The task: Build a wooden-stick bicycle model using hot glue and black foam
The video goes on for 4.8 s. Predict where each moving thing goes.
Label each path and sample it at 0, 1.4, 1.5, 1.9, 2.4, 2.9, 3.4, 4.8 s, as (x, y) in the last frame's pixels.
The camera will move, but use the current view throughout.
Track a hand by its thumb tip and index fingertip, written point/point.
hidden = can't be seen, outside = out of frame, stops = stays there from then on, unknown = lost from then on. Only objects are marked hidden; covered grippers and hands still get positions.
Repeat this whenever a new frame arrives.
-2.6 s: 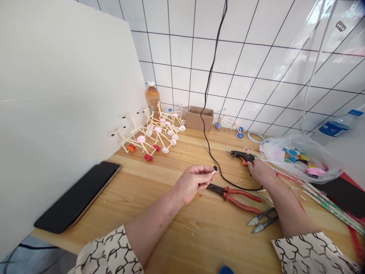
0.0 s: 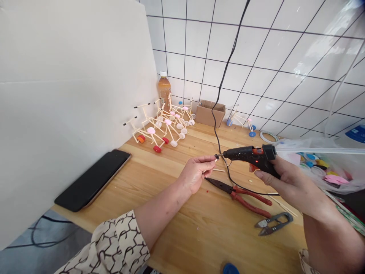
black hot glue gun: (257, 156) (256, 156) (256, 156) (258, 156) (257, 156) (261, 146) (249, 152) (248, 154)
wooden stick with black foam tips: (210, 165) (211, 167) (211, 167) (212, 166) (211, 166) (211, 167) (213, 167) (222, 175)
left hand: (219, 164)/(217, 160) (220, 165)/(218, 161) (220, 165)/(218, 161) (220, 165)/(218, 161) (220, 165)/(218, 162) (220, 165)/(218, 161) (222, 166)/(219, 162) (229, 172)/(225, 170)
right hand: (255, 172)/(254, 166) (255, 172)/(252, 166) (254, 171)/(251, 165) (257, 171)/(254, 165) (256, 171)/(253, 165) (259, 161)/(255, 160) (247, 159)/(247, 159) (230, 173)/(229, 170)

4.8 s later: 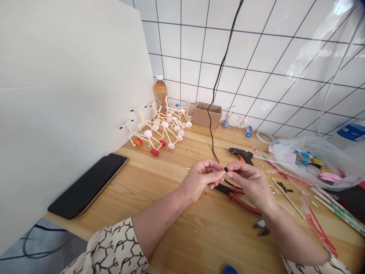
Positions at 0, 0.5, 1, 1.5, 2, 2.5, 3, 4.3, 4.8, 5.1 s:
wooden stick with black foam tips: (219, 177) (219, 177) (220, 179) (219, 182) (218, 179) (222, 173) (227, 165) (221, 164) (226, 170) (225, 174)
left hand: (225, 173)/(222, 171) (226, 174)/(224, 172) (227, 175)/(225, 173) (227, 176)/(225, 176) (226, 174)/(224, 173) (219, 162)/(223, 170) (221, 165)/(219, 173) (216, 166)/(213, 167) (218, 172)/(214, 173) (220, 174)/(216, 176)
right hand: (227, 174)/(226, 171) (228, 175)/(228, 174) (228, 178)/(228, 175) (229, 179)/(228, 176) (235, 166)/(233, 172) (232, 167)/(232, 170) (238, 162)/(239, 165) (229, 166)/(233, 171) (246, 167)/(237, 175) (234, 177)/(235, 184)

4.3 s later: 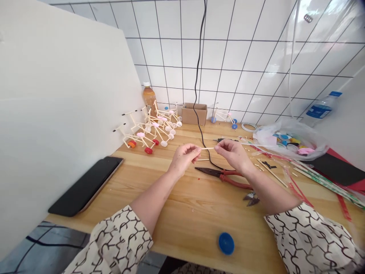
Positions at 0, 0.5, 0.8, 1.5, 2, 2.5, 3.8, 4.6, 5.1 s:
wooden stick with black foam tips: (208, 148) (213, 154) (213, 158) (213, 159) (211, 157) (194, 153) stops
left hand: (202, 149)/(201, 152) (205, 154)/(203, 157) (207, 157)/(205, 160) (208, 158)/(205, 161) (206, 156)/(202, 160) (190, 151)/(188, 155) (193, 160)/(195, 163) stops
right hand: (214, 147)/(218, 152) (227, 145)/(222, 155) (219, 156)/(222, 164) (220, 158)/(223, 165) (220, 157)/(220, 163) (218, 168)/(219, 173) (269, 179)/(268, 181) (268, 177)/(269, 180) (270, 171)/(271, 176)

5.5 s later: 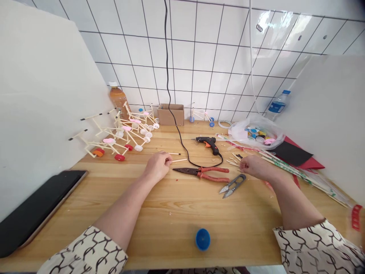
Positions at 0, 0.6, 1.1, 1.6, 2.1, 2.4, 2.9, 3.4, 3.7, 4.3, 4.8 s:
short wooden stick: (232, 161) (232, 161) (231, 162) (231, 159) (228, 162) (229, 161) (224, 160) (203, 174) (203, 174) stops
left hand: (169, 161)/(172, 163) (169, 162)/(172, 164) (169, 161)/(172, 163) (168, 161)/(171, 163) (168, 161)/(171, 164) (168, 161)/(171, 164) (177, 158)/(179, 159) (206, 180)/(205, 184) (203, 180)/(200, 184) stops
right hand: (245, 170)/(243, 173) (232, 161)/(231, 162) (231, 161)/(233, 163) (229, 157)/(231, 160) (228, 163)/(229, 166) (229, 163)/(229, 166) (222, 162)/(224, 163) (203, 177)/(204, 177) (202, 178)/(203, 176) (203, 174)/(205, 176) (203, 175)/(201, 175)

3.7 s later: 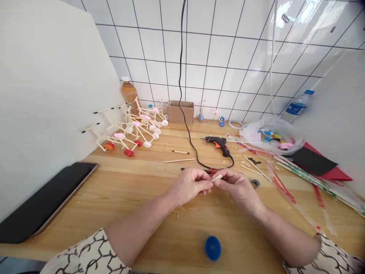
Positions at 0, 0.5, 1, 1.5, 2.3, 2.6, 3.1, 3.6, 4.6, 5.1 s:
short wooden stick: (217, 178) (215, 179) (213, 179) (213, 181) (212, 184) (211, 187) (213, 187) (209, 176) hidden hidden
left hand: (215, 184)/(212, 188) (215, 184)/(212, 187) (214, 185)/(211, 188) (215, 186)/(211, 189) (211, 188)/(209, 193) (208, 189)/(207, 194) (210, 187)/(211, 191) (207, 179)/(208, 185) (199, 171)/(199, 177) (198, 171)/(198, 176)
right hand: (215, 182)/(215, 180) (216, 178)/(217, 180) (216, 179)/(214, 179) (214, 180)/(214, 181) (213, 182)/(215, 186) (216, 185)/(217, 191) (221, 184)/(221, 190) (256, 162)/(260, 167) (259, 162)/(264, 167) (253, 168)/(258, 173)

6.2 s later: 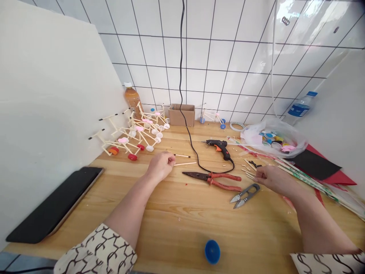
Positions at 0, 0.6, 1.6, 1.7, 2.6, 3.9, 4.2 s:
left hand: (174, 161)/(176, 162) (173, 160)/(176, 161) (173, 159)/(176, 161) (173, 158)/(177, 159) (192, 165)/(195, 166) (179, 159)/(182, 160) (178, 159)/(181, 162)
right hand: (255, 178)/(259, 182) (253, 177)/(254, 179) (255, 176)/(256, 183) (256, 174)/(259, 182) (196, 162)/(196, 165) (182, 155)/(183, 158) (182, 154)/(182, 156)

